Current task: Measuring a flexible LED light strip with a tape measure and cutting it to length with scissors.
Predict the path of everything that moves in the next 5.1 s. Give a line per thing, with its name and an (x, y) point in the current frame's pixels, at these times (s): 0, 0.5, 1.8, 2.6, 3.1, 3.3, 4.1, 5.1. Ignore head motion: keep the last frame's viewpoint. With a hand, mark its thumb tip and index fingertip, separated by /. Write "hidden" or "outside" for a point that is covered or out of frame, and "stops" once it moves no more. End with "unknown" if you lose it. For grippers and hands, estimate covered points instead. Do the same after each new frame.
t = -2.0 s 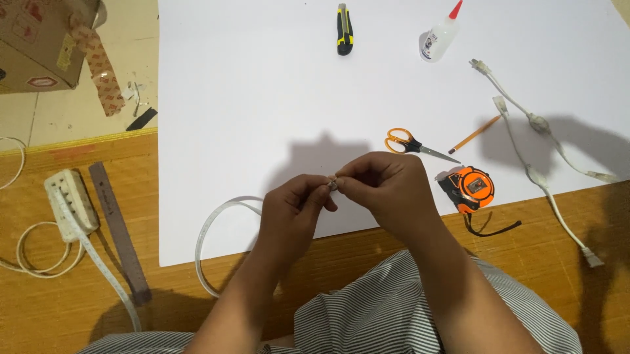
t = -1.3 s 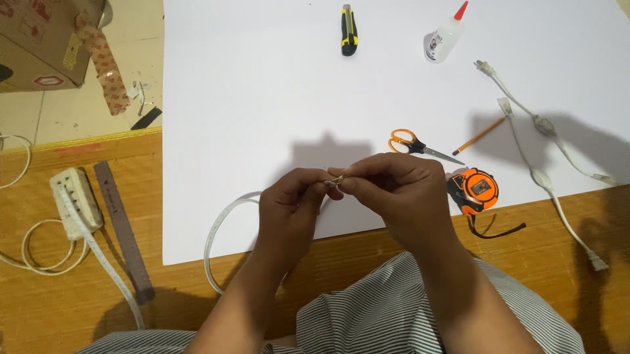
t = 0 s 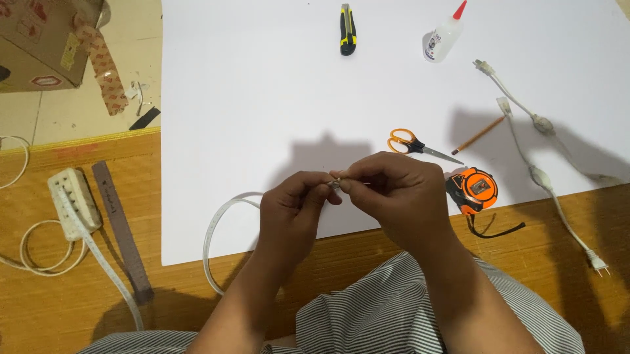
small metal pin connector: (337, 182) (334, 180) (344, 186) (337, 186) (341, 190) (342, 189) (339, 190) (345, 193)
left hand: (326, 186)/(338, 187) (323, 184)/(335, 185) (338, 196)/(342, 190) stops
right hand: (346, 186)/(346, 178) (343, 185)/(342, 178) (351, 190)/(351, 183) (347, 193)/(343, 187) (352, 197)/(349, 189) (355, 194)/(352, 186) (352, 196)/(346, 187) (353, 199)/(351, 189)

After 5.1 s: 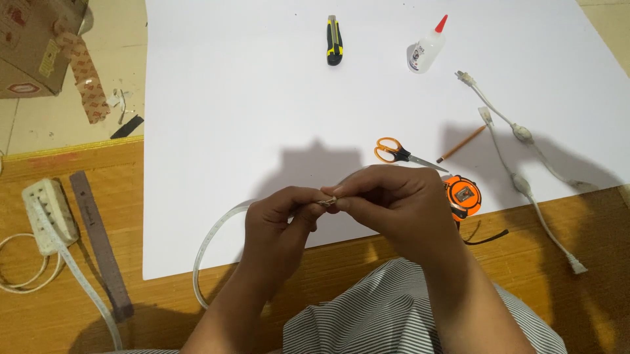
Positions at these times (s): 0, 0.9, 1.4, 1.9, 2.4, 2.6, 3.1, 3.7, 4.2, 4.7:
white flexible LED strip: (198, 291) (199, 291) (198, 290) (192, 294) (193, 297) (254, 310) (202, 317) (177, 336) (154, 339) (155, 339)
small metal pin connector: (332, 201) (329, 200) (328, 201) (330, 196) (332, 196) (417, 135) (475, 120) (377, 157) (358, 170) (352, 182)
left hand: (321, 202)/(330, 203) (321, 201)/(330, 204) (319, 201)/(330, 202) (321, 202)/(329, 202) (322, 201)/(331, 201) (276, 170)/(275, 164) (399, 199)/(400, 181) (327, 182)/(343, 194) (341, 196)/(345, 190) (338, 199)/(343, 195)
right hand: (340, 207)/(338, 197) (338, 205)/(334, 197) (339, 206)/(333, 199) (338, 195)/(334, 194) (342, 190)/(342, 190) (425, 133)/(421, 133) (489, 117)/(485, 126) (387, 150)/(384, 156) (374, 164)/(370, 160) (363, 179)/(363, 173)

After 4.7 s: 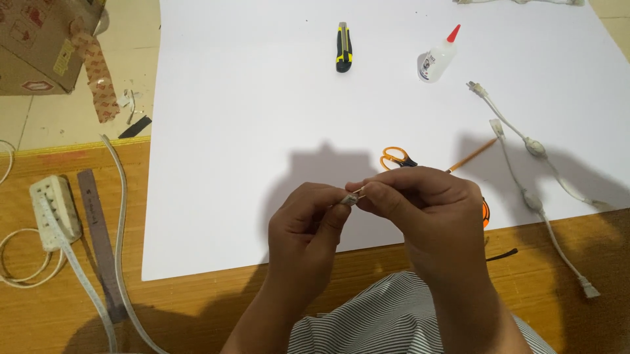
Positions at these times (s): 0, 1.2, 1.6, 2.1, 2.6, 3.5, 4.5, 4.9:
small metal pin connector: (360, 193) (366, 198) (370, 201) (366, 207) (366, 209) (367, 214) stops
left hand: (345, 209)/(350, 205) (347, 210)/(354, 209) (348, 215)/(355, 214) (351, 221)/(357, 220) (351, 220)/(358, 222) (352, 224)/(358, 226) stops
right hand: (372, 190)/(371, 184) (376, 199)/(377, 191) (381, 203)/(381, 191) (378, 207)/(377, 202) (374, 211)/(376, 205) (372, 218)/(373, 210) (374, 216)/(374, 214) (367, 214)/(368, 214)

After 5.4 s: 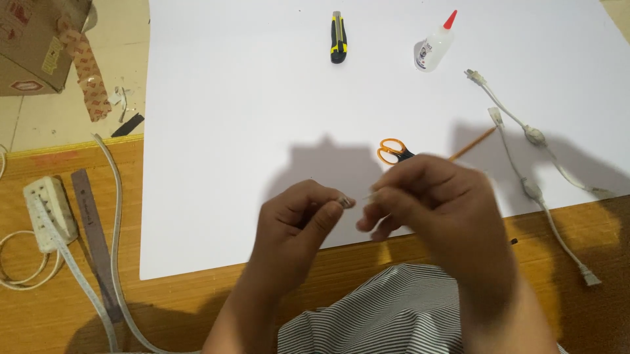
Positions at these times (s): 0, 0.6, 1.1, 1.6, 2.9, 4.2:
small metal pin connector: (371, 195) (374, 168) (356, 193) (356, 195) (344, 195) (338, 182)
left hand: (339, 207)/(347, 208) (342, 204)/(350, 203) (344, 207)/(348, 207) (345, 207)/(349, 209) (341, 203)/(344, 210) (333, 189)/(343, 193)
right hand: (379, 199)/(379, 194) (385, 170)/(378, 160) (370, 184)/(370, 182) (367, 187)/(367, 182) (351, 191)/(350, 191) (348, 176)/(341, 182)

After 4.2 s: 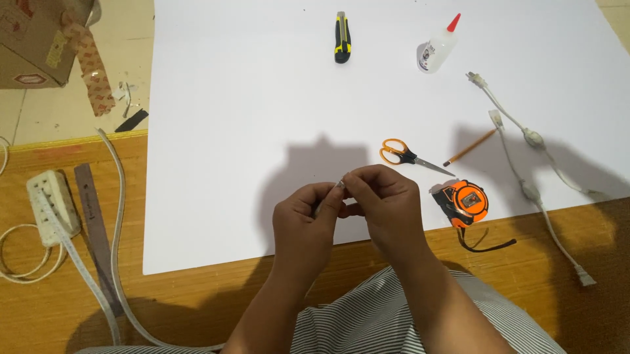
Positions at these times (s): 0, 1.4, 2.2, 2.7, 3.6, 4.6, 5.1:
white flexible LED strip: (162, 344) (161, 342) (157, 342) (154, 341) (124, 296) (289, 296) (301, 242)
small metal pin connector: (342, 183) (352, 195) (349, 180) (347, 172) (350, 180) (347, 177) hidden
left hand: (337, 189)/(347, 194) (345, 195)/(356, 222) (337, 189)/(350, 215) (332, 182)/(348, 202) (335, 194)/(350, 204) (301, 171)/(305, 173) (127, 120)/(119, 115)
right hand: (351, 177)/(344, 183) (351, 185)/(355, 217) (347, 181)/(352, 209) (356, 161)/(354, 192) (370, 150)/(361, 185) (348, 167)/(348, 175) (353, 170)/(356, 164)

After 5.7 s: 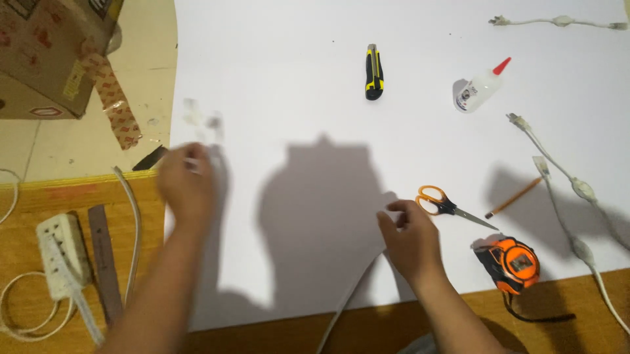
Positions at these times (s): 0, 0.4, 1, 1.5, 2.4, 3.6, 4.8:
white flexible LED strip: (331, 329) (331, 329) (331, 329) (331, 329) (331, 329) (153, 327) outside
white wire scraps: (200, 118) (401, 243) (402, 296) (437, 278) (433, 290) hidden hidden
white power cord with plug: (583, 251) (583, 251) (583, 251) (583, 251) (583, 251) (592, 235) (489, 230)
left hand: (198, 151)/(196, 151) (372, 242)/(374, 240) (341, 254)/(336, 233) (343, 257)/(339, 228) (357, 263)/(354, 236) (393, 262)/(395, 246) (380, 251)/(353, 255)
right hand: (378, 216)/(387, 211) (379, 215)/(371, 211) (385, 250)/(377, 242) (420, 233)/(414, 225) (430, 227)/(424, 220) (580, 238)/(586, 224) (478, 230)/(467, 218)

